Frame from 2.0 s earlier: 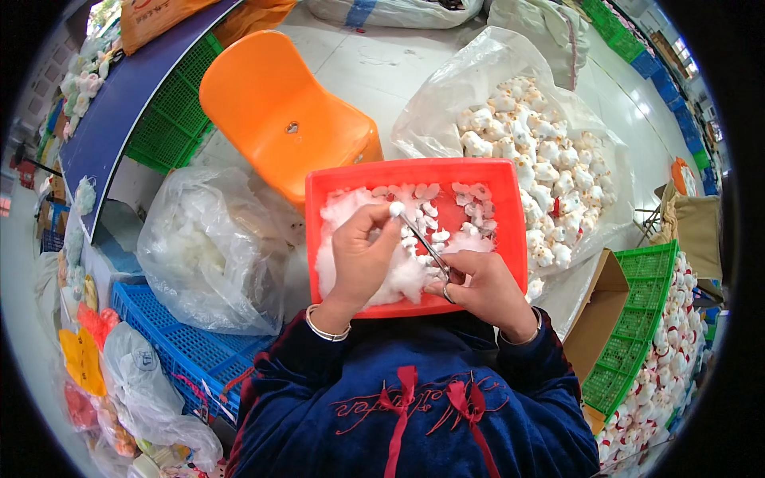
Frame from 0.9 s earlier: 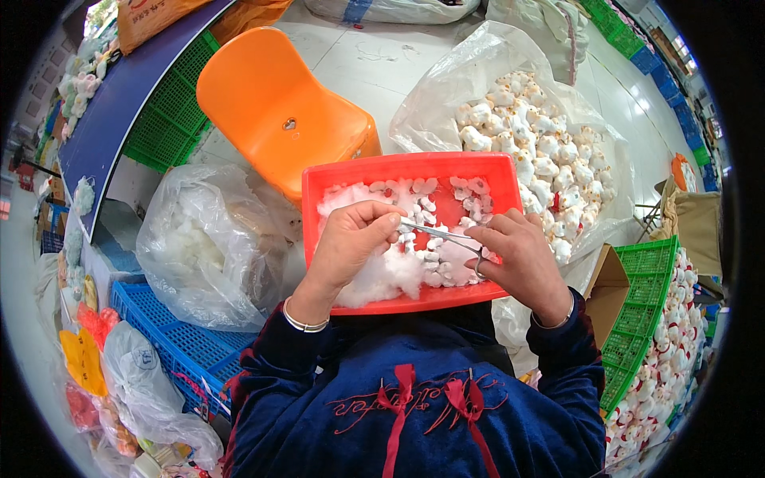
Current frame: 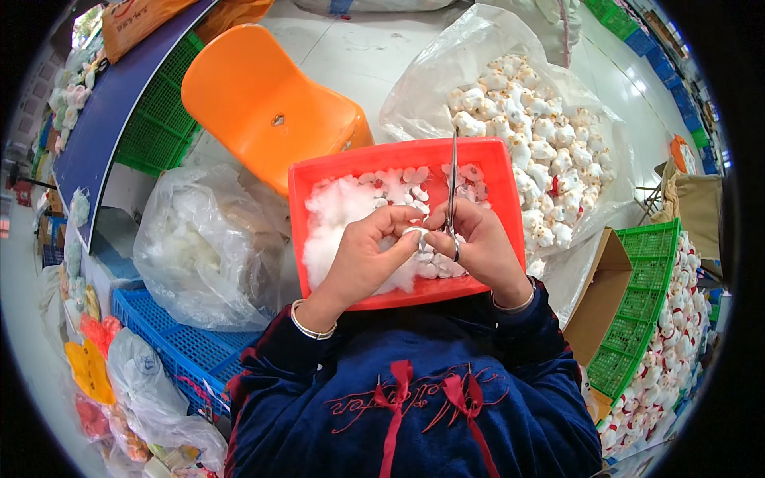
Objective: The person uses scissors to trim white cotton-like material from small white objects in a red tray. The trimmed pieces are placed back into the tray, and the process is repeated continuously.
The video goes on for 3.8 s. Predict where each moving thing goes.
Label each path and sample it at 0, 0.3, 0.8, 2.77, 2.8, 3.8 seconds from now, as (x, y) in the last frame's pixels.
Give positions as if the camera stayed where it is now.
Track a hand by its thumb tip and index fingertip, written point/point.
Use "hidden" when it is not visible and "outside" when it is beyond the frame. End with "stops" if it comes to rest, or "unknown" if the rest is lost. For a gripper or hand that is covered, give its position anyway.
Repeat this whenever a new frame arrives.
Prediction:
metal scissors-like forceps: (453, 189) (456, 202) (457, 185) (444, 197) (445, 195) (443, 232)
small white fabric piece: hidden hidden hidden (421, 229) (420, 226) (404, 219)
left hand: (418, 236)/(419, 220) (427, 251)/(424, 244) (397, 233)/(395, 223) (409, 224)/(417, 222) (407, 222)/(416, 220) (393, 215)/(406, 214)
right hand: (424, 241)/(429, 230) (436, 246)/(442, 234) (489, 204)/(489, 191) (433, 240)/(437, 221) (437, 241)/(441, 220) (468, 265)/(468, 245)

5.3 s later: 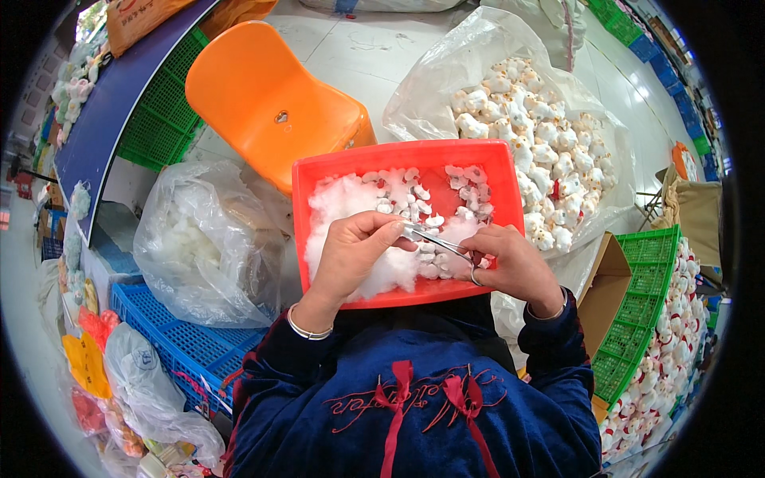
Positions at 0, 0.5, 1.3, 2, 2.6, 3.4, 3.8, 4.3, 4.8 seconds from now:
metal scissors-like forceps: (445, 244) (439, 254) (443, 272) (451, 261) (457, 257) (458, 260) (469, 257) (466, 255) (462, 243)
small white fabric piece: (408, 232) (405, 242) (404, 261) (416, 247) (420, 244) (410, 242) (419, 242) (423, 238) (417, 233)
left hand: (398, 227)/(407, 224) (393, 236)/(405, 237) (390, 265)/(400, 256) (409, 248)/(412, 243) (428, 259)/(445, 229) (424, 255)/(431, 246) (395, 230)/(400, 220) (405, 229)/(403, 235) (417, 220)/(418, 233)
right hand: (471, 271)/(464, 253) (461, 303)/(454, 260) (467, 316)/(455, 281) (473, 300)/(473, 274) (478, 297)/(482, 275) (481, 298)/(486, 275) (498, 291)/(514, 273) (499, 288)/(501, 268) (507, 267)/(508, 253)

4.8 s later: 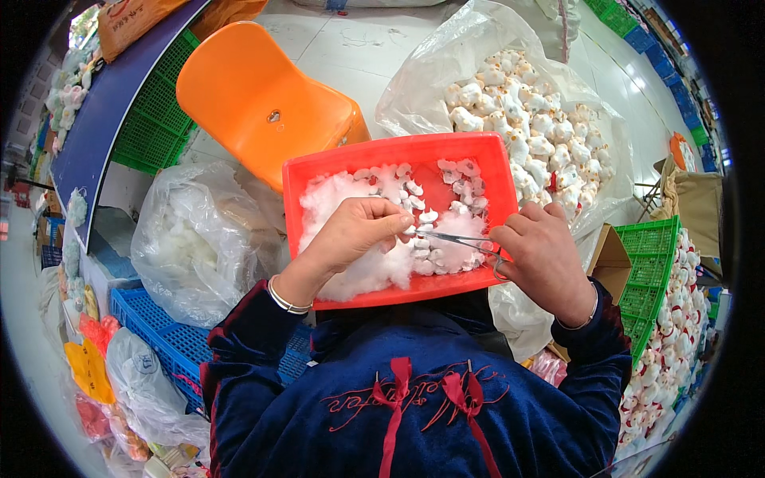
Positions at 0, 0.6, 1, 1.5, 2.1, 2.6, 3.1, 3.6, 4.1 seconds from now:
metal scissors-like forceps: (457, 239) (452, 241) (440, 240) (439, 242) (437, 246) (438, 258) (442, 267) (448, 263) (457, 256)
small white fabric piece: (410, 229) (406, 218) (398, 213) (399, 215) (403, 222) (404, 243) (402, 251) (410, 245) (418, 241)
left hand: (410, 217)/(411, 230) (397, 217)/(406, 209) (391, 210)/(403, 209) (390, 212)/(402, 212) (395, 218)/(404, 219) (394, 236)/(403, 241) (391, 244)/(399, 245) (403, 246)/(403, 243) (430, 259)/(444, 245)
right hand: (503, 262)/(504, 248) (486, 282)/(488, 253) (463, 279)/(473, 262) (465, 277)/(470, 262) (448, 288)/(450, 266) (456, 312)/(447, 264) (458, 315)/(454, 282) (463, 305)/(475, 286) (480, 295)/(493, 275)

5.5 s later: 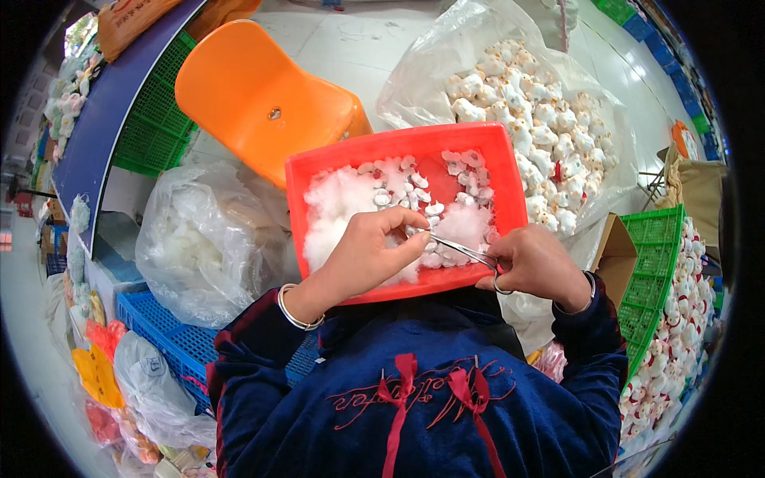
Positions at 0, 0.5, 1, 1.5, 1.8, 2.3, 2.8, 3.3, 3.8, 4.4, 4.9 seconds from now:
metal scissors-like forceps: (461, 249) (485, 241) (477, 249) (475, 246) (476, 247) (481, 243) (480, 239) (473, 226) (455, 232) (454, 234) (430, 235)
small white fabric piece: (423, 234) (448, 220) (436, 236) (433, 232) (436, 238) (436, 223) (437, 220) (419, 197) (418, 197) (409, 198) (388, 182)
left hand: (421, 240)/(421, 231) (368, 225)/(378, 219) (428, 243)/(442, 235) (411, 231)/(428, 214) (431, 237)/(434, 237) (401, 221)/(403, 220) (435, 228)/(440, 220) (411, 193)/(417, 203) (410, 193)/(418, 206) (404, 193)/(410, 200) (387, 184)/(401, 181)
right hand: (485, 286)/(504, 268) (518, 277)/(528, 264) (509, 283)/(519, 265) (513, 286)/(526, 268) (513, 283)/(527, 266) (512, 286)/(525, 273) (514, 277)/(525, 266) (486, 276)/(492, 245) (466, 286)/(469, 261) (469, 291)/(474, 268) (460, 282)/(460, 226)

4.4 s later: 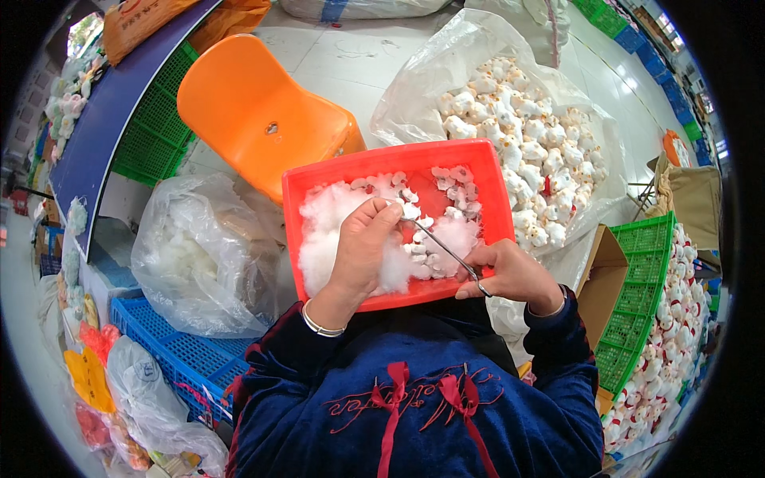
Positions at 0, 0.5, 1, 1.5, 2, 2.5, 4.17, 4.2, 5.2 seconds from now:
metal scissors-like forceps: (443, 246) (420, 247) (416, 258) (451, 245) (425, 251) (471, 253) (450, 250) stops
small white fabric piece: (400, 212) (381, 196) (357, 188) (345, 193) (344, 190) (348, 192) (394, 221) (395, 222) (401, 238)
tuft of white cotton stuffing: hidden hidden (375, 251) (413, 234) (385, 254) (430, 247) (409, 237) (409, 236) (413, 251)
left hand: (396, 207)/(401, 213) (380, 198)/(393, 195) (340, 186)/(350, 203) (327, 189)/(336, 194) (327, 187)/(340, 199) (333, 190)/(342, 198) (390, 228)/(392, 223) (392, 230)/(394, 224) (402, 243)/(406, 238)
right hand: (458, 300)/(463, 278) (449, 292)/(449, 238) (438, 300)/(430, 239) (477, 284)/(470, 255) (459, 289)/(451, 247) (484, 287)/(472, 258) (473, 281)/(473, 260) (473, 280)/(472, 259) (471, 283)/(464, 255)

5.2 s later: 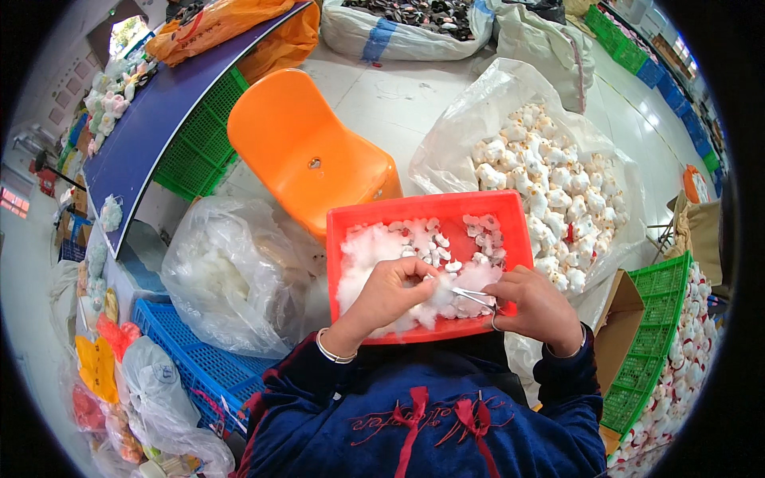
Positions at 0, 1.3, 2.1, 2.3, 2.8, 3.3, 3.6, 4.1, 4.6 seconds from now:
metal scissors-like forceps: (473, 295) (463, 273) (464, 273) (463, 282) (457, 275) (458, 281) (456, 272) stops
small white fabric piece: (433, 278) (414, 255) (418, 259) (422, 262) (415, 268) (422, 268) (413, 260) (422, 263) (423, 265)
tuft of white cotton stuffing: (443, 290) (427, 265) (431, 266) (432, 272) (426, 271) (431, 275) (424, 267) (430, 268) hidden
left hand: (432, 283)/(437, 279) (417, 258)/(419, 258) (419, 263)/(423, 263) (426, 265)/(430, 265) (420, 274)/(426, 262) (423, 273)/(432, 265) (416, 259)/(418, 258) stops
right hand: (492, 322)/(488, 297) (492, 302)/(487, 267) (494, 304)/(491, 275) (489, 307)/(484, 288) (490, 307)/(487, 277) (487, 310)/(482, 288) (489, 300)/(485, 263) (487, 303)/(481, 273) (488, 299)/(483, 277)

